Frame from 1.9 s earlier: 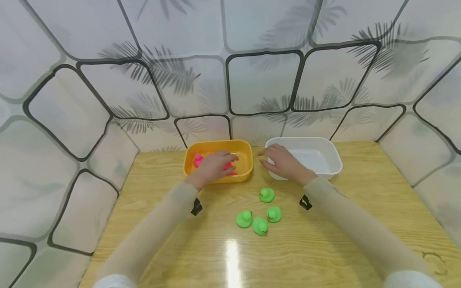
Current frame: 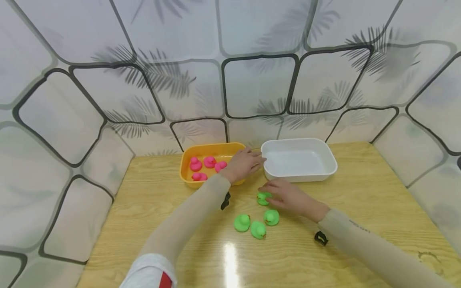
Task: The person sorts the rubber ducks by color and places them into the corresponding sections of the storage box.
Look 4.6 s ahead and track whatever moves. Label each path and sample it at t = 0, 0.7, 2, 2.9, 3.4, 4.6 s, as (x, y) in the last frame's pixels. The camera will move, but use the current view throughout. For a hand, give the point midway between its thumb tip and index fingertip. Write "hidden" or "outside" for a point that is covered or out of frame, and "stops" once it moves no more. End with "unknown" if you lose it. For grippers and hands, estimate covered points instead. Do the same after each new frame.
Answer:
green rubber duck: (264, 198) (269, 200) (282, 159) (271, 154) stops
right hand: (263, 196) (267, 198) (280, 157) (281, 163) (271, 184) (241, 220)

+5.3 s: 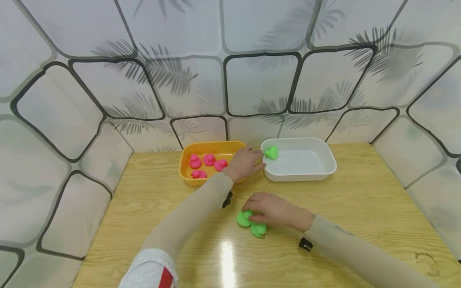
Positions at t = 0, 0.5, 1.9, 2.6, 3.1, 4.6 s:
green rubber duck: (245, 218) (261, 203) (283, 155) (291, 149) (288, 162) (288, 162)
right hand: (245, 216) (263, 200) (285, 152) (292, 147) (292, 153) (270, 210)

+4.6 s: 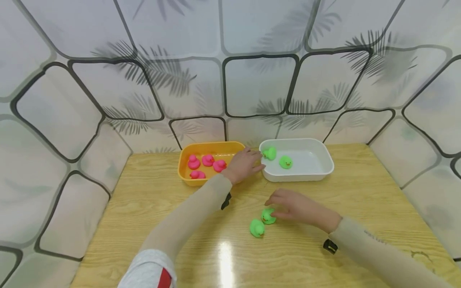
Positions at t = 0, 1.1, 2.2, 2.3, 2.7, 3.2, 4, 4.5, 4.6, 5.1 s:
green rubber duck: (268, 216) (276, 218) (312, 172) (316, 168) (318, 158) (314, 152) (305, 149) (294, 155) stops
right hand: (268, 210) (274, 217) (311, 173) (315, 168) (316, 157) (311, 151) (304, 148) (303, 153) (302, 156) (291, 180)

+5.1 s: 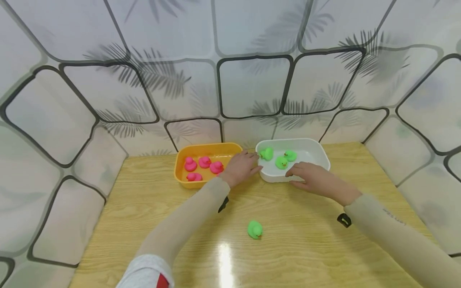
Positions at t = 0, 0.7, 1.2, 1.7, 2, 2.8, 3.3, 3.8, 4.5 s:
green rubber duck: (255, 230) (255, 230) (254, 230) (261, 230) (269, 229) (289, 202) (299, 176) (302, 159) (301, 159)
right hand: (288, 180) (260, 223) (256, 238) (262, 233) (269, 230) (289, 201) (299, 176) (302, 159) (300, 158)

